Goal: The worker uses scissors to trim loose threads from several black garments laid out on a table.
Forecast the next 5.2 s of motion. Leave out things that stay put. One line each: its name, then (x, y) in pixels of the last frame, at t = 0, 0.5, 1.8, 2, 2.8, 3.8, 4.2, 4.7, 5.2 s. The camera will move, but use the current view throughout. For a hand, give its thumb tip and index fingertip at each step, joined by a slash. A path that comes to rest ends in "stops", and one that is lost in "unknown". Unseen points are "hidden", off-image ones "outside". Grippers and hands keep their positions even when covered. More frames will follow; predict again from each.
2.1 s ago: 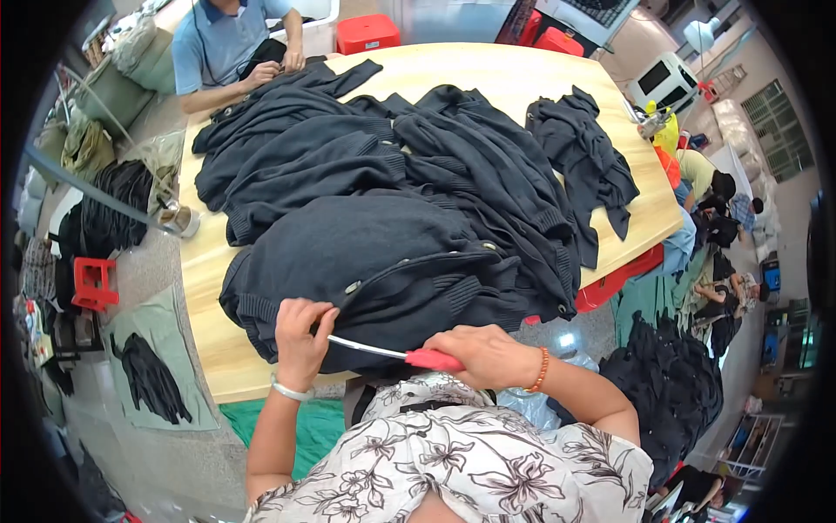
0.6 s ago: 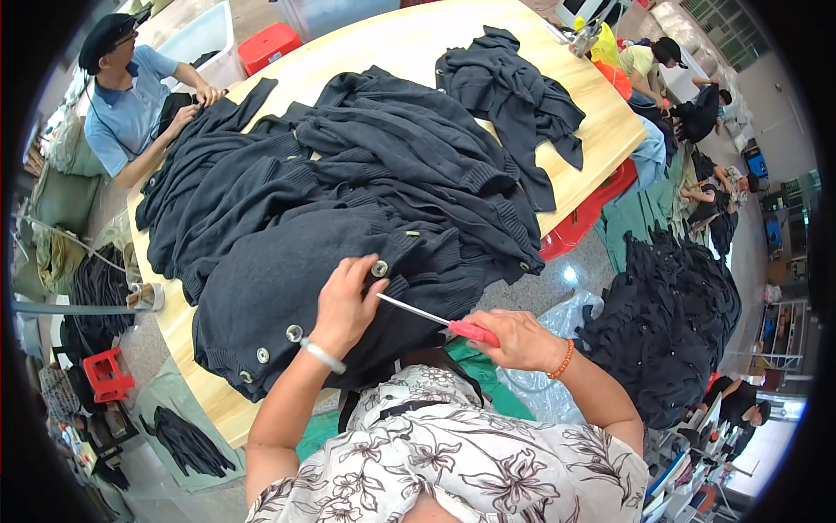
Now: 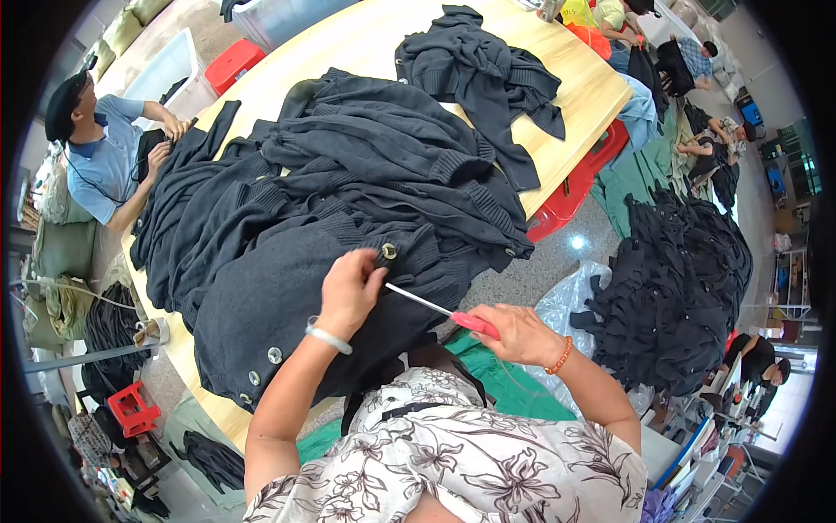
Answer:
red air blow gun with metal nozzle: (470, 323) (499, 300) (384, 335) (384, 343) (320, 426) (321, 217) (344, 284) (350, 192) (359, 305)
black buttoned cardigan: (320, 294) (317, 308) (323, 305) (318, 301) (248, 323) (228, 226) stops
black buttoned cardigan: hidden hidden hidden hidden hidden (281, 323) (287, 324) (262, 319) (288, 333)
left hand: (384, 274)/(375, 256) (405, 246)/(405, 245) (252, 394)/(254, 390) (257, 392)/(258, 391) (117, 412)/(111, 378) (188, 325)/(182, 325) (221, 343)/(214, 319) (192, 374)/(185, 368) (256, 374)/(243, 369)
right hand: (475, 337)/(473, 318) (501, 319)/(495, 299) (393, 343)/(376, 336) (393, 352)/(376, 345) (333, 420)/(305, 410) (322, 239)/(340, 232) (352, 314)/(346, 286) (356, 211)/(358, 190) (376, 308)/(363, 291)

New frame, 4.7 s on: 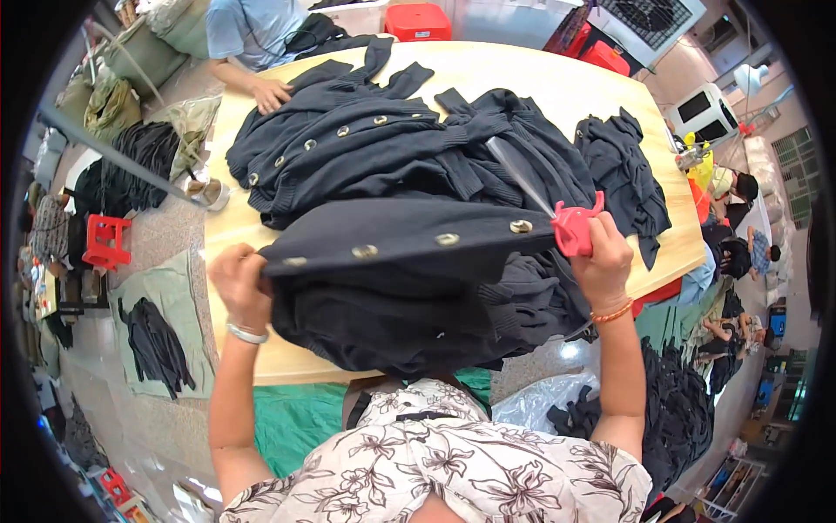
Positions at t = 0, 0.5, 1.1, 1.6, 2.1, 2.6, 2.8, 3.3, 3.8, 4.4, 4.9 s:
red air blow gun with metal nozzle: (571, 228) (505, 310) (398, 334) (453, 343) (488, 336) (510, 335) (523, 339) (541, 342) (533, 362) (560, 351) (564, 333)
black buttoned cardigan: (405, 268) (393, 292) (394, 285) (400, 287) (401, 287) (417, 289) (414, 284) (421, 281) (435, 284) (426, 281) (422, 285)
left hand: (261, 268)/(263, 258) (320, 307)/(310, 295) (306, 309)/(304, 300) (359, 312)/(357, 306) (400, 302)/(397, 285) (422, 295)/(424, 274) (440, 299)/(443, 288) (483, 284)/(485, 269) (486, 303)/(482, 296) (513, 273)/(502, 265) (515, 275)/(515, 271)
right hand: (564, 243)/(580, 232) (517, 320)/(520, 302) (415, 345)/(418, 327) (464, 359)/(469, 340) (496, 350)/(490, 324) (510, 352)/(511, 331) (524, 355)/(528, 337) (539, 357)/(543, 339) (535, 376)/(538, 363) (558, 364)/(561, 352) (560, 346)/(568, 339)

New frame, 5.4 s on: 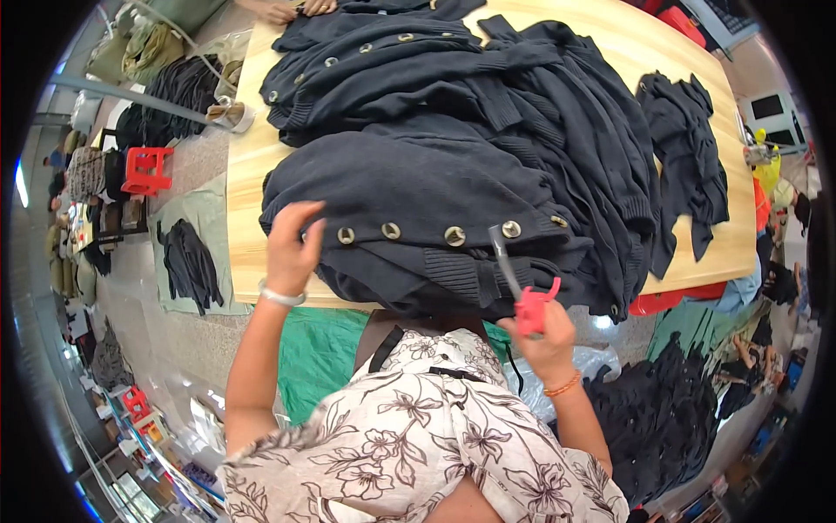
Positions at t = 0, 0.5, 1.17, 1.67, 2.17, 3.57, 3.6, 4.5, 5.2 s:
red air blow gun with metal nozzle: (529, 310) (566, 186) (442, 278) (508, 283) (485, 309) (590, 271) (590, 272) (531, 244) (390, 236)
black buttoned cardigan: (425, 229) (397, 225) (343, 256) (399, 255) (418, 227) (439, 217) (441, 215) (399, 210) (372, 204)
left hand: (325, 230)/(325, 212) (332, 279)/(314, 265) (250, 310)/(261, 278) (238, 269)/(254, 248) (319, 220)/(333, 191) (516, 251)/(528, 210) (516, 252)/(528, 212) (445, 255)/(446, 204) (331, 236)/(329, 214)
right hand: (506, 321)/(528, 306) (546, 207)/(551, 189) (423, 330)/(437, 283) (494, 320)/(500, 281) (470, 323)/(496, 301) (604, 286)/(605, 270) (603, 291)/(606, 276) (537, 265)/(550, 250) (406, 251)/(416, 233)

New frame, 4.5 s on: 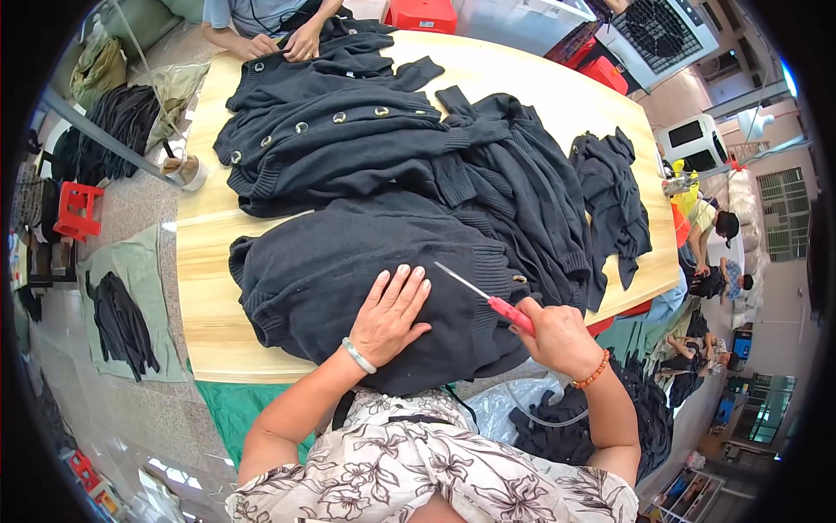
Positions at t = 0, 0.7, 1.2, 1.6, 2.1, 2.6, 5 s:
red air blow gun with metal nozzle: (507, 311) (383, 316) (353, 325) (352, 322) (330, 352) (518, 335) hidden
black buttoned cardigan: (385, 290) (363, 285) (363, 287) (370, 288) (390, 286) (375, 293) (432, 76)
left hand: (424, 326)/(427, 282) (307, 313)/(305, 292) (279, 314)/(275, 302) (276, 312)/(272, 301) (261, 309)/(254, 297) (270, 308)/(251, 299) outside
right hand: (514, 327)/(524, 314) (402, 330)/(409, 313) (385, 327)/(384, 323) (385, 329)/(385, 323) (369, 357)/(365, 345) (515, 350)/(522, 338) (554, 187)/(565, 151)

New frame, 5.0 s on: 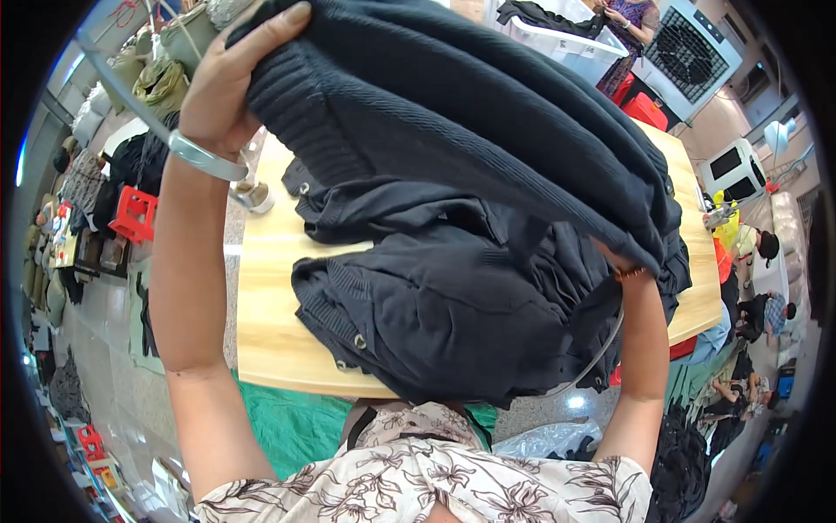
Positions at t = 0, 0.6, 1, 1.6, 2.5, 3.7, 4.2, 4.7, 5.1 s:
red air blow gun with metal nozzle: hidden (557, 256) (579, 229) (520, 393) (586, 281) (568, 294) (592, 347) (538, 365) (573, 370)
black buttoned cardigan: (470, 124) (438, 206) (418, 206) (415, 186) stops
left hand: (281, 20)/(307, 13) (301, 196)/(299, 180) (277, 186)/(273, 167) (384, 359)/(351, 324) (351, 290)/(357, 294) (321, 284)/(320, 277) (515, 359)/(532, 329) stops
right hand: (583, 221)/(592, 186) (551, 257)/(552, 251) (597, 238)/(595, 231) (508, 403)/(516, 385) (580, 302)/(590, 302) (560, 315)/(569, 327) (585, 357)/(598, 347) (541, 379)/(552, 366) (570, 385)/(578, 371)

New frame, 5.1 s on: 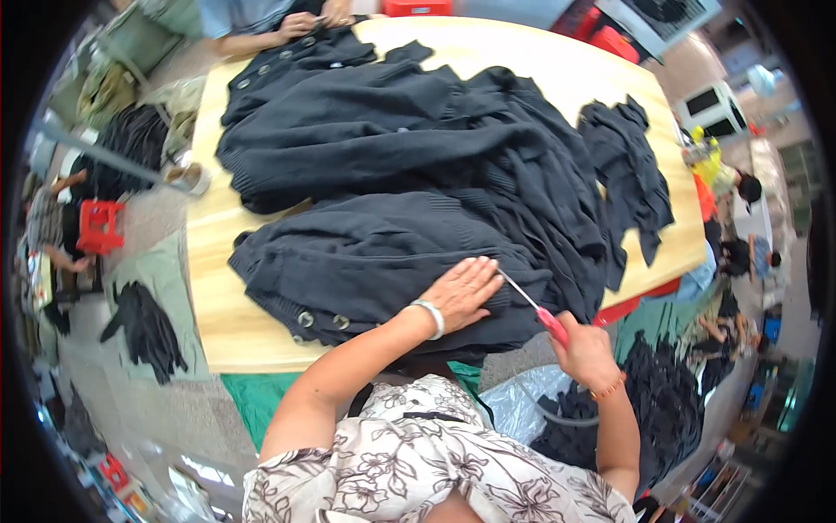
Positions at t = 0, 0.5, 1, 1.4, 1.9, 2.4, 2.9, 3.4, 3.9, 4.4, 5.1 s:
red air blow gun with metal nozzle: (550, 323) (466, 321) (350, 300) (362, 295) (347, 264) (622, 236) hidden (716, 317) (323, 295) (550, 186) (441, 172)
black buttoned cardigan: (385, 272) (377, 274) (365, 273) (364, 278) (337, 279) (383, 287) (531, 239) (446, 282) (397, 264) (394, 268) (401, 274)
left hand: (485, 311)/(499, 276) (371, 296)/(361, 254) (287, 270)/(286, 245) (284, 277)/(264, 252) (312, 280)/(307, 267) (291, 297)/(293, 272) (521, 25)/(547, 24) (315, 252)/(336, 233) (266, 286)/(270, 270) (273, 274)/(268, 271) (257, 266)/(253, 255)
right hand: (547, 340)/(555, 324) (473, 337)/(477, 318) (366, 312)/(374, 296) (372, 310)/(373, 287) (340, 297)/(335, 250) (528, 280)/(557, 222) (786, 324)/(793, 301) (606, 354)/(642, 300) (317, 328)/(323, 289) (525, 190)/(528, 212) (452, 195)/(459, 184)

